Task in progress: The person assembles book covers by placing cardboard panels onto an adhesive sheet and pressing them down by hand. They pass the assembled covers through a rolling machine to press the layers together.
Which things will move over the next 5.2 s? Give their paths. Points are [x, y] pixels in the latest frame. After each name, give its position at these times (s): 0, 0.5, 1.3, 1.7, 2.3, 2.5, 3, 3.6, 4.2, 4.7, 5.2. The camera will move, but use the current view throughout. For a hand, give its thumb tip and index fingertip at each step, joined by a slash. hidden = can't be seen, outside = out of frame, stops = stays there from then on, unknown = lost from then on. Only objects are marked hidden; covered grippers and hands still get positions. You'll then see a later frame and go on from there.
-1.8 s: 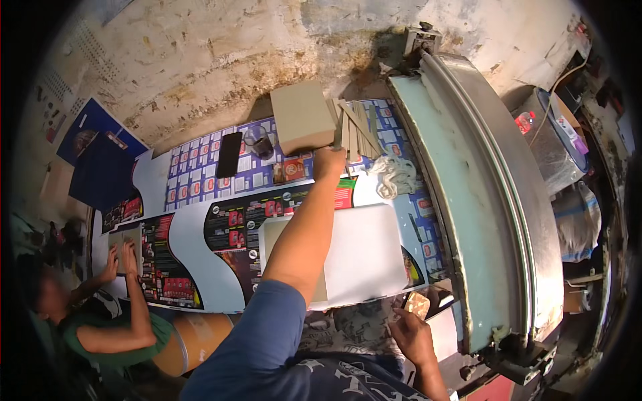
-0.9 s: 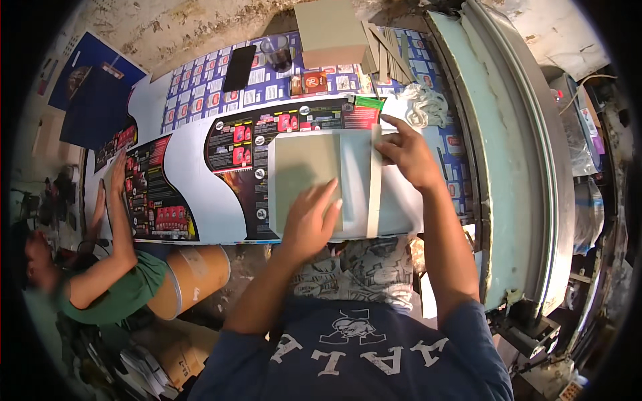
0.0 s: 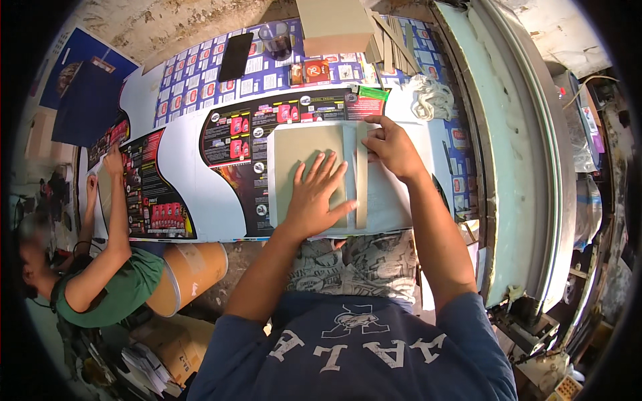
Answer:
grey cardboard panel: hidden hidden hidden hidden hidden hidden [332, 9] [417, 136] [392, 174] stops
left hand: [353, 204]/[342, 164] [356, 221]/[348, 170] [353, 219]/[347, 171] [353, 218]/[347, 172] [347, 220]/[347, 171] [347, 221]/[347, 173] [333, 58]/[326, 26] [389, 174]/[401, 169] [353, 212]/[353, 158] stops
right hand: [365, 141]/[364, 123] [357, 141]/[357, 123] [354, 142]/[356, 127] [356, 149]/[356, 127] [363, 207]/[352, 159] [363, 209]/[354, 158] [396, 195]/[404, 189] [461, 167]/[446, 153] [423, 186]/[425, 170] stops

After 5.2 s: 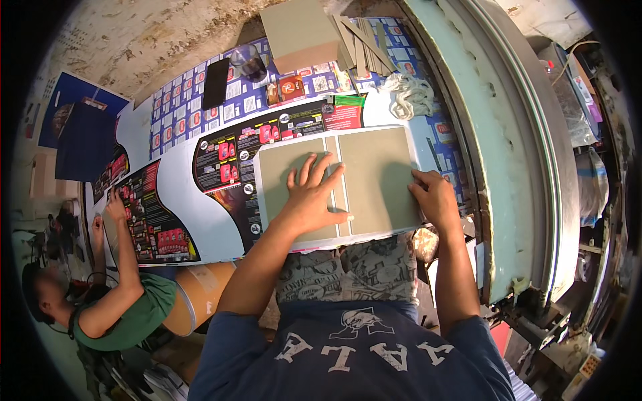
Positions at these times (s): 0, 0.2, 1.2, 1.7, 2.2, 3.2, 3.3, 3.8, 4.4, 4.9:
blue cover sheet with white back: [338, 187] [338, 187] [338, 187] [338, 187] [338, 187] [342, 195] [324, 198] [207, 221] [194, 277] [194, 277]
grey cardboard panel: [296, 193] [296, 193] [296, 193] [296, 193] [296, 193] [298, 198] [282, 203] [178, 225] hidden hidden
narrow cardboard spine strip: [338, 187] [338, 187] [338, 187] [338, 187] [338, 187] [340, 187] [324, 188] hidden hidden hidden
grey cardboard panel: [379, 180] [380, 180] [380, 180] [378, 182] [378, 182] [381, 184] [364, 189] [227, 207] [181, 217] hidden
left hand: [344, 220]/[340, 169] [344, 220]/[340, 169] [343, 217]/[339, 167] [343, 217]/[339, 166] [346, 219]/[341, 169] [343, 214]/[337, 162] [328, 216]/[318, 165] [226, 201]/[192, 164] [260, 214]/[242, 175] [263, 212]/[257, 176]
right hand: [413, 186]/[415, 171] [413, 186]/[414, 171] [416, 181]/[416, 169] [373, 154]/[379, 177] [352, 177]/[355, 148] [362, 167]/[375, 139] [378, 194]/[393, 158] outside outside outside

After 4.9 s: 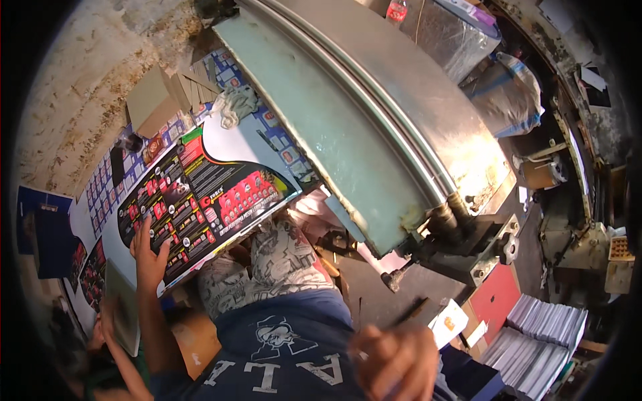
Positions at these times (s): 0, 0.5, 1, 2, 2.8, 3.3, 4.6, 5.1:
blue cover sheet with white back: hidden hidden hidden [396, 49] [378, 46] [361, 43] [117, 183] [196, 204]
left hand: [161, 246]/[146, 219] [142, 263]/[127, 241] [141, 257]/[132, 237] [171, 236]/[164, 220] [346, 90]/[344, 94] [341, 90]/[338, 95] [86, 227]/[84, 216] [161, 213]/[160, 212]
right hand: outside/[369, 395] [360, 264]/[369, 250] [448, 244]/[454, 243] [389, 42]/[402, 38] unknown

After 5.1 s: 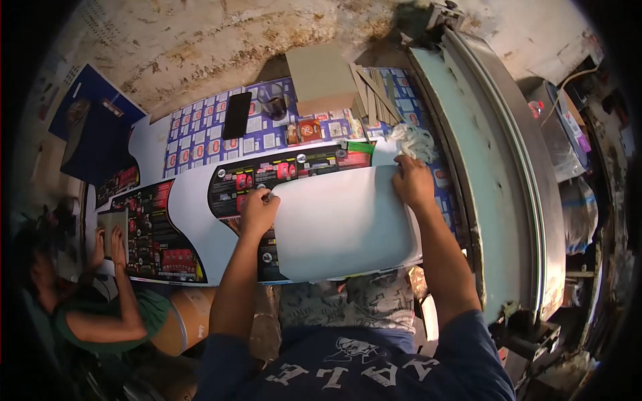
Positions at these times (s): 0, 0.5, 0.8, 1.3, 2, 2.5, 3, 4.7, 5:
grey cardboard panel: [320, 72] [324, 70] [320, 73] [306, 197] [316, 221] [313, 223] [313, 222] stops
left hand: [275, 199]/[270, 196] [256, 213]/[248, 202] [250, 223]/[244, 212] [289, 220]/[298, 218] [288, 246]/[275, 216] [285, 261]/[281, 221] [285, 259]/[282, 220] [280, 259]/[278, 219] [283, 253]/[278, 213]
right hand: [401, 176]/[400, 164] [344, 99]/[337, 86] [346, 100]/[337, 90] [335, 248]/[327, 225] [351, 227]/[353, 209] [348, 228]/[351, 212] [348, 227]/[352, 211] [344, 226]/[346, 214] [378, 227]/[386, 215]

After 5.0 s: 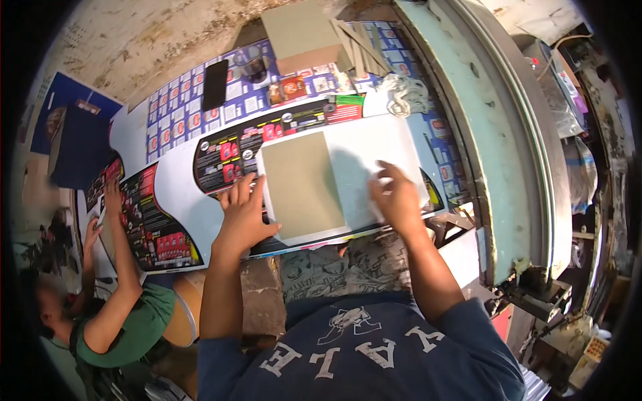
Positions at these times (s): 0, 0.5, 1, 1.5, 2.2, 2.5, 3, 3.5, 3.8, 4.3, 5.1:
narrow cardboard spine strip: hidden hidden [363, 58] [383, 164] [344, 173] stops
left hand: [280, 223]/[269, 181] [330, 196]/[326, 174] [332, 197]/[323, 190] [342, 173]/[334, 161] [349, 210]/[336, 175] [349, 220]/[337, 178] [350, 220]/[337, 180] unknown
right hand: [379, 185]/[386, 171] [415, 213]/[433, 189] [357, 79]/[376, 77] [369, 125]/[380, 113] [341, 149]/[337, 119] [341, 151]/[338, 124] [342, 150]/[339, 129] [343, 155]/[343, 141] [343, 155]/[343, 142] [342, 156]/[342, 145] [352, 191]/[344, 155]

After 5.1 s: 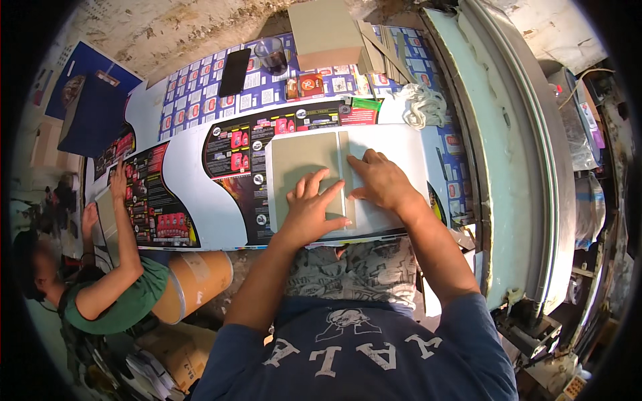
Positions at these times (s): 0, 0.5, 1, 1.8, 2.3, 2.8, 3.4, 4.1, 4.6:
grey cardboard panel: [324, 26] [323, 23] [320, 23] [388, 177] stops
left hand: [345, 225]/[340, 185] [319, 58]/[313, 42] [296, 40]/[296, 39] [351, 214]/[347, 164] stops
right hand: [355, 196]/[351, 158] [416, 223]/[424, 202] [419, 220]/[426, 197] [418, 184]/[419, 169] [418, 185]/[421, 170] [418, 185]/[421, 168] [416, 181]/[419, 170] [358, 166]/[361, 141] unknown

